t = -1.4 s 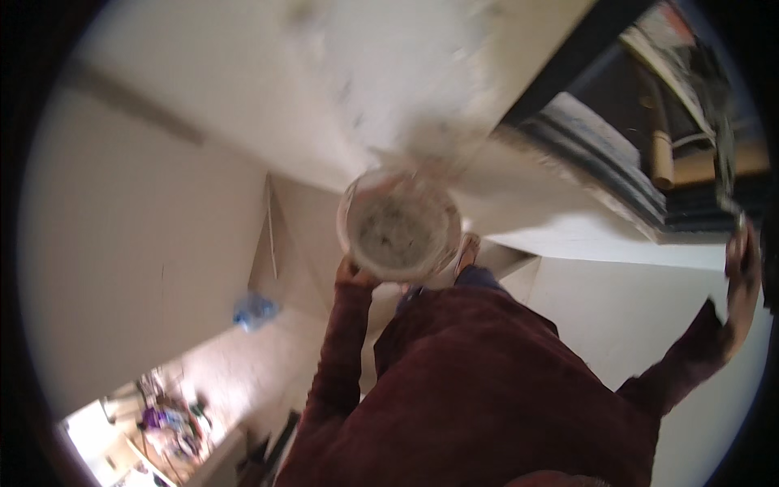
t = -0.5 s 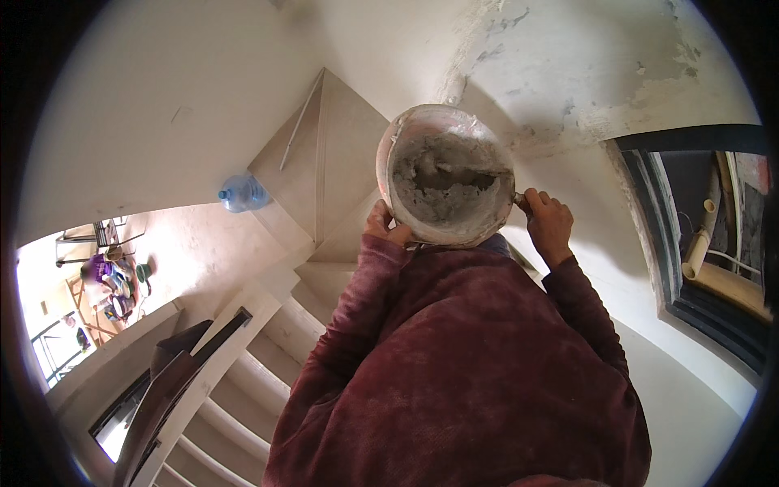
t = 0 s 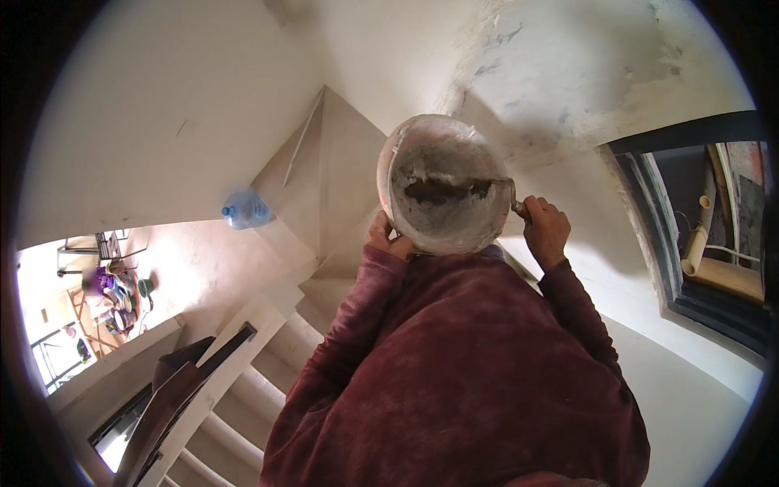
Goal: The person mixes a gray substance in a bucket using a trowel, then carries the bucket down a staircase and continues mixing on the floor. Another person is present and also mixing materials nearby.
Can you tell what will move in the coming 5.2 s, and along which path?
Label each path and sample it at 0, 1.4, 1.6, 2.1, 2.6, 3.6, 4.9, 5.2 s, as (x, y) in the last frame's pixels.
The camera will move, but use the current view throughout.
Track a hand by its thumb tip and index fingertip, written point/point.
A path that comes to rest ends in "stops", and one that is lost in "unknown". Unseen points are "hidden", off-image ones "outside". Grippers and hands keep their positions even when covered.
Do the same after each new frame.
white mortar-stained bucket: (444, 185) (431, 187) (434, 187) (444, 186) (446, 187) (468, 194) (484, 288) (479, 285)
pointed trowel with wooden handle: (472, 187) (469, 189) (469, 190) (481, 190) (471, 191) (620, 237) (524, 325) (513, 320)
left hand: (411, 237)/(406, 213) (392, 242)/(389, 212) (392, 241)/(390, 209) (399, 237)/(399, 208) (403, 235)/(404, 205) (416, 221)/(419, 201) (476, 248)/(485, 250) (474, 254)/(482, 257)
right hand: (527, 211)/(531, 212) (512, 224)/(516, 221) (512, 223)/(517, 225) (515, 228)/(523, 226) (516, 231)/(520, 229) (600, 325)/(607, 313) (504, 320)/(496, 320) (497, 315)/(487, 312)

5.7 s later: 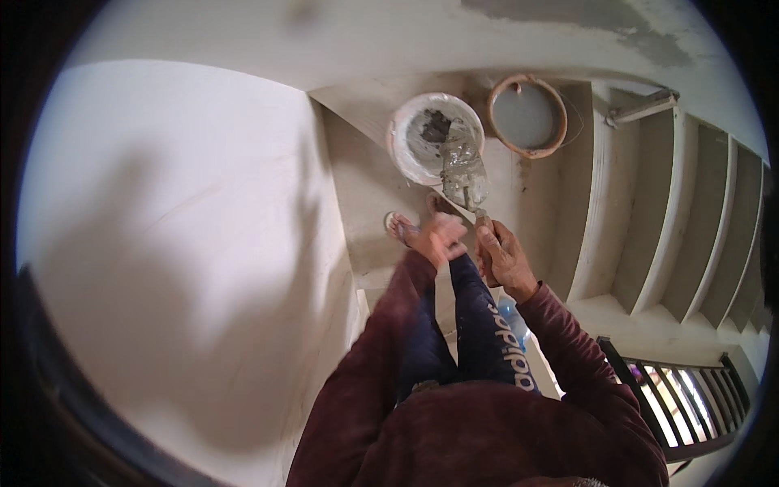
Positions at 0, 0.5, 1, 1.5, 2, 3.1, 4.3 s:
pointed trowel with wooden handle: (465, 183) (559, 169) (559, 161) (491, 227) (508, 138) (459, 158) (448, 163)
putty knife with black and yellow handle: hidden hidden hidden hidden hidden (479, 198) (472, 132)
left hand: (457, 236)/(454, 217) (541, 226)/(548, 222) (537, 228)/(536, 236) (495, 269)/(497, 265) (475, 206)/(480, 208) (462, 212)/(455, 214) (452, 212)/(444, 221)
right hand: (485, 232)/(478, 236) (555, 274)/(561, 214) unknown

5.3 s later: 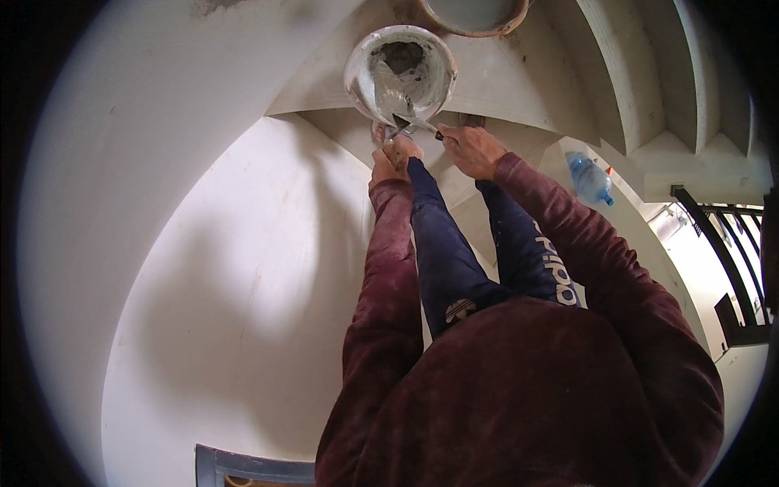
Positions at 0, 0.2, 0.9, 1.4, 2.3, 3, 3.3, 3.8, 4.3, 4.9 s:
pointed trowel with wooden handle: (391, 107) (392, 113) (391, 109) (388, 107) (393, 119) (387, 120) (386, 124) (389, 126) (392, 122) (386, 113)
putty knife with black and yellow handle: (421, 124) (414, 106) (405, 125) (414, 128) (415, 102) (409, 112) (405, 108) (401, 98) (421, 132) (433, 138)
left hand: (406, 160)/(386, 160) (405, 167)/(384, 164) (402, 169)/(383, 165) (400, 170)/(384, 166) (390, 177)/(379, 169) (380, 180)/(369, 171) (379, 183)/(368, 176) (385, 186)/(374, 178) (389, 184)/(378, 177) (384, 161)/(405, 163)
right hand: (450, 143)/(442, 133) (437, 119)/(430, 110) (431, 137)/(421, 126) (437, 137)/(425, 125) (437, 115)/(429, 107) (434, 120)/(425, 113) (429, 120)/(419, 112) (424, 118)/(414, 109) (453, 154)/(440, 138) (462, 158)/(453, 138)

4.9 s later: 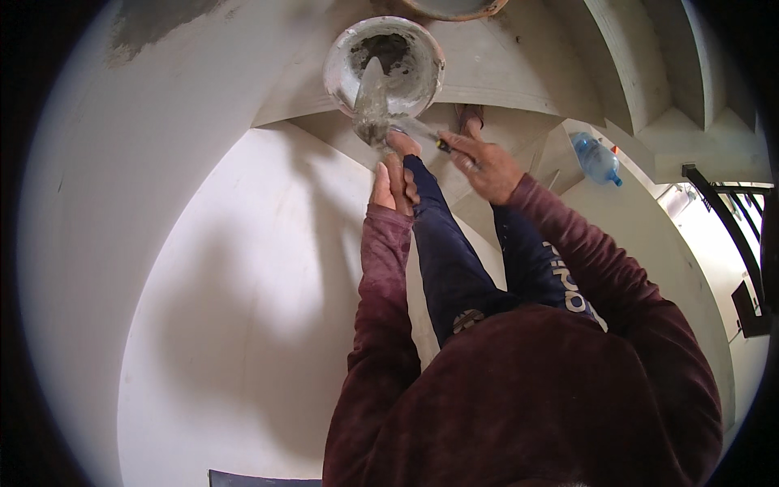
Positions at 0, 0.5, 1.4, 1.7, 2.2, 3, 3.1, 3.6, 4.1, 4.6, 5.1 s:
pointed trowel with wooden handle: (372, 112) (385, 107) (367, 116) (398, 94) (372, 115) (349, 112) (349, 108) (381, 132) (395, 121) (376, 107) (399, 129)
putty knife with black and yellow handle: (425, 135) (401, 136) (383, 120) (413, 89) (407, 99) (393, 115) (392, 119) (419, 71) (411, 83) (438, 72) (421, 103)
left hand: (376, 164)/(399, 163) (388, 156)/(411, 162) (382, 154)/(404, 157) (411, 146)/(429, 150) (374, 158)/(396, 157) (361, 156)/(384, 155) (361, 152)/(385, 153) (398, 174)/(410, 178) (424, 157)/(424, 164) (404, 153)/(389, 157) (425, 167)/(425, 174)
right hand: (458, 155)/(447, 134) (433, 164)/(420, 144) (410, 139)/(401, 122) (449, 131)/(436, 101) (436, 133)/(426, 117) (425, 133)/(416, 126) (420, 139)/(409, 129) (451, 98)/(438, 64) (455, 117)/(423, 94) (467, 96)/(456, 80) (446, 121)/(446, 112)

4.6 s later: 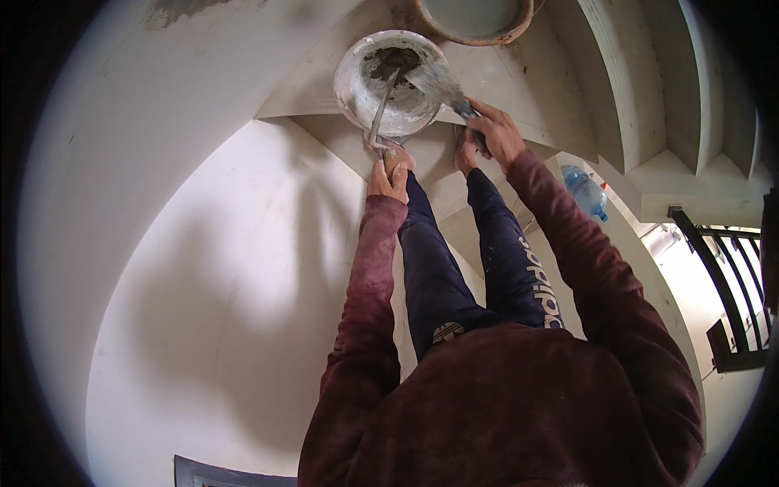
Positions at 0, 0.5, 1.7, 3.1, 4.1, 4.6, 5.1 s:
pointed trowel with wooden handle: (381, 116) (400, 139) (388, 144) (365, 137) (436, 2) stops
putty knife with black and yellow handle: (447, 91) (424, 118) (463, 113) (420, 129) (512, 32) (504, 26) (522, 42)
left hand: (401, 165)/(385, 166) (419, 181)/(418, 188) (414, 188)/(397, 187) (368, 200)/(352, 186) (401, 18)/(373, 12) (392, 137)/(393, 143) (373, 130)/(379, 139)
right hand: (470, 119)/(462, 102) (445, 140)/(447, 131) (488, 136)/(464, 144) (445, 148)/(437, 129) (509, 55)/(514, 41) (505, 44)/(506, 24) (529, 75)/(525, 63)

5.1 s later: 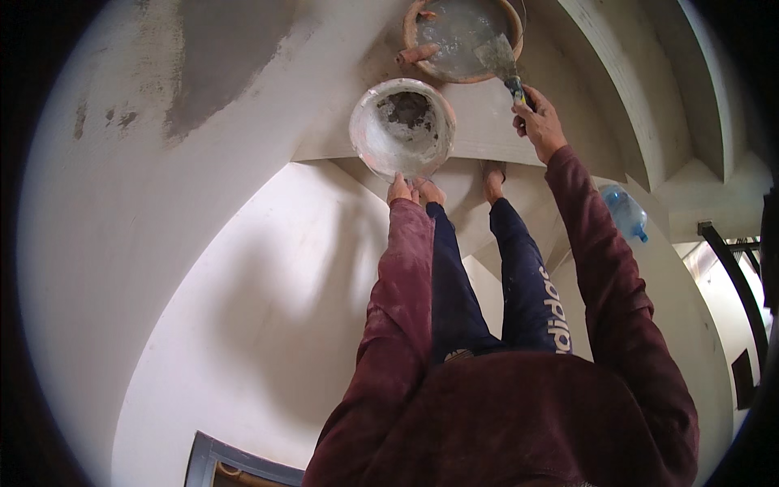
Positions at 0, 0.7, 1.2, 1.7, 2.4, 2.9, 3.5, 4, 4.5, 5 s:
white mortar-stained bucket: (403, 130) (415, 121) (411, 122) (412, 119) (419, 123) (414, 115) (411, 135) (445, 192) (472, 177) (559, 248)
putty knife with black and yellow handle: (505, 69) (485, 47) (439, 93) (474, 28) (471, 45) (481, 53) (442, 158) (584, 297) (599, 336) (646, 384)
left hand: (394, 173)/(403, 180) (404, 152)/(399, 153) (385, 156)/(382, 159) (396, 150)/(393, 155) (400, 156)/(392, 152) (390, 147)/(382, 146) (388, 188)/(376, 172) (376, 287)/(364, 268) (402, 238)/(380, 230) (592, 362)/(566, 338)
right hand: (517, 103)/(515, 90) (506, 57)/(499, 45) (480, 114)/(464, 90) (499, 28)/(493, 16) (506, 66)/(498, 49) (518, 57)/(502, 49) (494, 182)/(478, 157) (580, 358)/(601, 337) (591, 366)/(604, 355) (635, 393)/(649, 394)

